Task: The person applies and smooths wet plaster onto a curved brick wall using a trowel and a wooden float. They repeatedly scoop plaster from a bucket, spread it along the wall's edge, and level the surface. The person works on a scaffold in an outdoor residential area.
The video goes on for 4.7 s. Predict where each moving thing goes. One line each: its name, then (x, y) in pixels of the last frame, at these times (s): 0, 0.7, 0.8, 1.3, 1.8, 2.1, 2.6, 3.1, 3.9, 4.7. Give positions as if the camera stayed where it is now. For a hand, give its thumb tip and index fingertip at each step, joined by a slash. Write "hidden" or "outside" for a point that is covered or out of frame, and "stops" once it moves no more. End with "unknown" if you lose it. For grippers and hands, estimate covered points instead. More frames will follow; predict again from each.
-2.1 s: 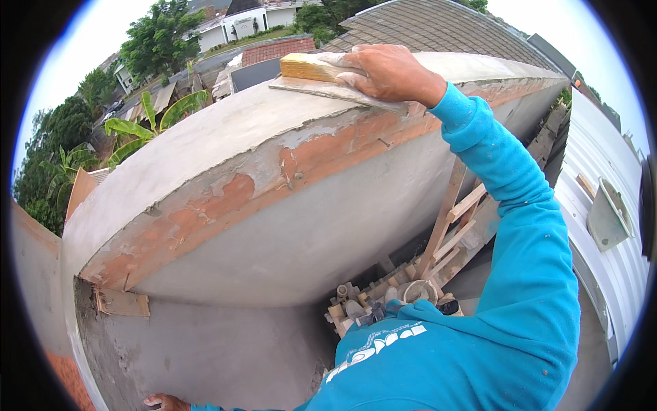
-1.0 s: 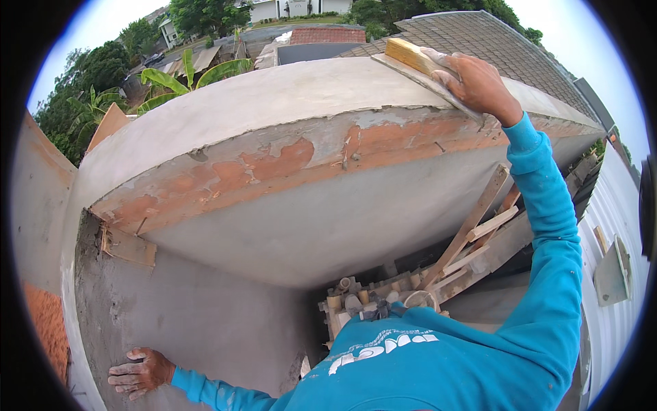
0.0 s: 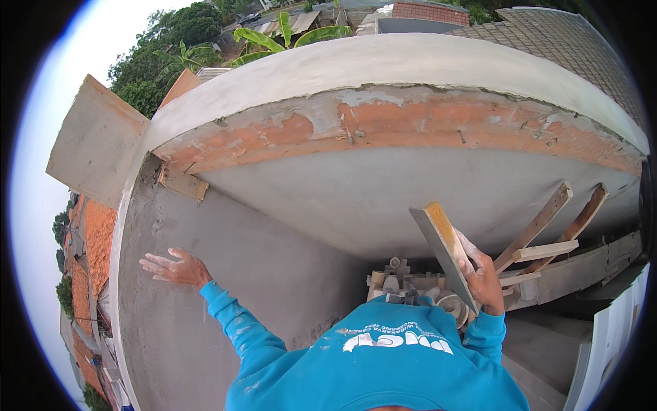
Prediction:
wooden plastering float: (446, 253) (482, 265) (485, 265) (489, 257) (495, 262) (504, 260) (531, 251) (593, 241) hidden hidden
left hand: (169, 248)/(146, 252) (347, 98)/(314, 57) (355, 96)/(321, 58) (341, 111)/(278, 78) (377, 142)/(315, 128) (372, 143)/(315, 130) (382, 138)/(328, 126) (384, 128)/(323, 127) (365, 137)/(329, 138) unknown
right hand: (458, 260)/(455, 233) (487, 262)/(485, 242) (490, 260)/(487, 241) (497, 257)/(495, 241) (501, 263)/(498, 253) (510, 261)/(507, 248) (543, 257)/(538, 243) (601, 249)/(606, 237) unknown

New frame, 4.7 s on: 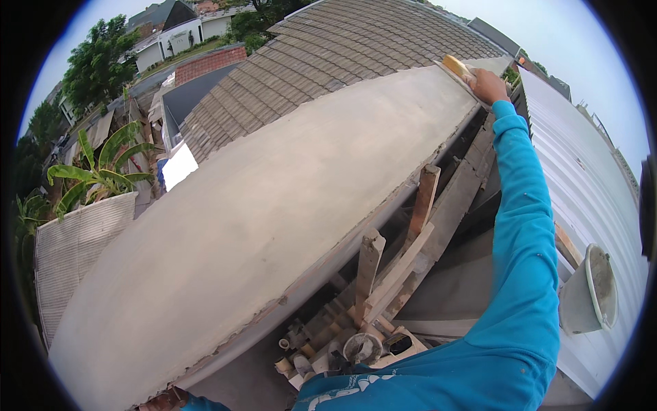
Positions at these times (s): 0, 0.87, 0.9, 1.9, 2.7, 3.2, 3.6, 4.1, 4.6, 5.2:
wooden plastering float: (461, 76) (443, 80) (449, 78) (420, 83) (393, 142) (413, 190) (446, 99) (431, 126) (514, 204) (436, 204)
right hand: (458, 77)/(465, 72) (447, 86)/(453, 76) (449, 82)/(455, 73) (426, 89)/(430, 74) (415, 148)/(414, 114) (447, 208)/(439, 157) (460, 109)/(462, 84) (449, 138)/(454, 115) (525, 214)/(523, 185) (454, 214)/(447, 191)

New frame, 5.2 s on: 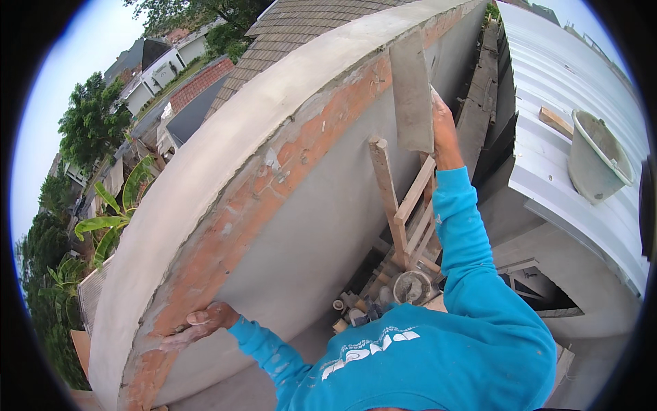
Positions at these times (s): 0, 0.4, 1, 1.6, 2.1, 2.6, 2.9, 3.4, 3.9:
wooden plastering float: (412, 92) (409, 96) (407, 36) (414, 24) (401, 34) (397, 45) (366, 35) (358, 31) (377, 17)
left hand: (188, 321)/(163, 341) (192, 322)/(166, 343) (191, 324)/(167, 344) (191, 325)/(166, 346) (192, 324)/(167, 347) (191, 326)/(167, 347) (191, 317)/(168, 343) (193, 304)/(169, 332) (193, 300)/(176, 325)
right hand: (426, 93)/(418, 83) (421, 94)/(414, 87) (409, 33)/(410, 24) (416, 20)/(418, 13) (406, 27)/(409, 22) (407, 38)/(406, 27) (376, 31)/(379, 18) (370, 29)/(369, 19) (382, 17)/(385, 9)

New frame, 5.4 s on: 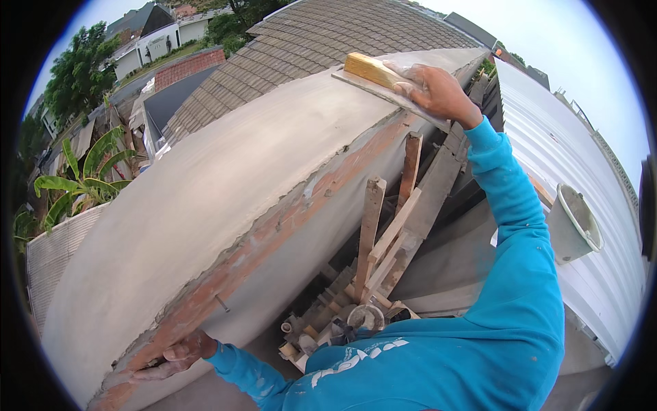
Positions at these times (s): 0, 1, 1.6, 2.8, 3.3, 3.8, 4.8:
wooden plastering float: (385, 84) (408, 55) (389, 54) (352, 67) (407, 58) (226, 127) (422, 308)
left hand: (166, 355)/(134, 373) (161, 351)/(132, 372) (159, 319)/(145, 366) (160, 354)/(131, 373) (166, 314)/(149, 361) (167, 348)/(134, 367) (197, 356)/(159, 371)
right hand: (400, 89)/(392, 68) (412, 60)/(418, 54) (393, 57)/(398, 45) (360, 69)/(357, 50) (410, 57)/(412, 50) (238, 127)/(244, 101) (428, 310)/(421, 307)

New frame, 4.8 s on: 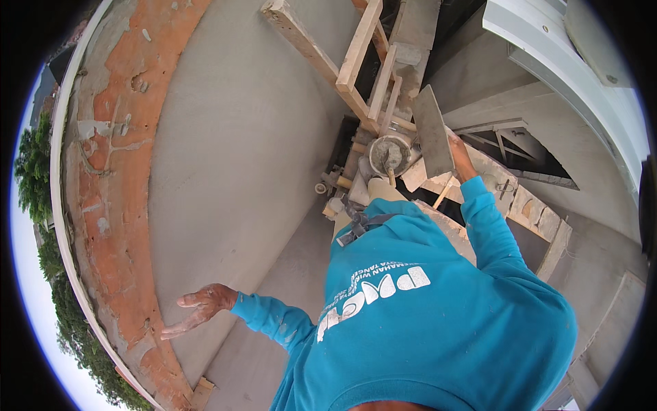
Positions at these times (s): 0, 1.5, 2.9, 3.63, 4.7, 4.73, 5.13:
wooden plastering float: (432, 132) (416, 211) (412, 205) (414, 206) (411, 176) (413, 175) (433, 171)
metal trowel with wooden handle: (391, 169) (390, 162) (375, 149) (380, 153) (381, 160) (381, 160) (384, 155)
left hand: (179, 295)/(164, 324) (398, 183)/(388, 184) (376, 169)/(368, 165) (372, 171)/(370, 173) (354, 187)/(361, 172) (352, 187)/(359, 172) (368, 175)/(374, 162)
right hand: (439, 132)/(432, 130) (420, 212)/(416, 213) (418, 205)/(413, 206) (419, 212)/(419, 209) (408, 180)/(406, 176) (410, 180)/(408, 176) (434, 171)/(431, 166)

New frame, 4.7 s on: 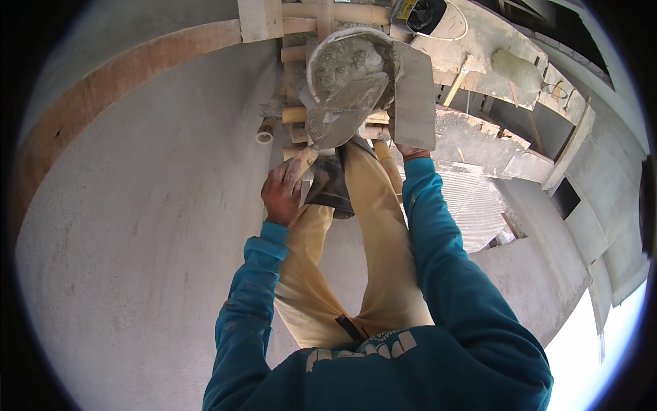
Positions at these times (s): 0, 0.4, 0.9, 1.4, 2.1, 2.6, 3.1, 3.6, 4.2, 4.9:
wooden plastering float: (414, 97) (469, 108) (491, 173) hidden hidden hidden hidden hidden hidden hidden
metal trowel with wooden handle: (337, 120) (340, 87) (334, 93) (334, 93) (334, 93) hidden hidden hidden hidden hidden
left hand: (299, 178)/(299, 154) (322, 127)/(323, 98) (292, 152)/(271, 136) (192, 384)/(184, 377) outside outside unknown
right hand: (410, 109)/(404, 97) (472, 112)/(461, 93) (531, 174)/(499, 112) unknown

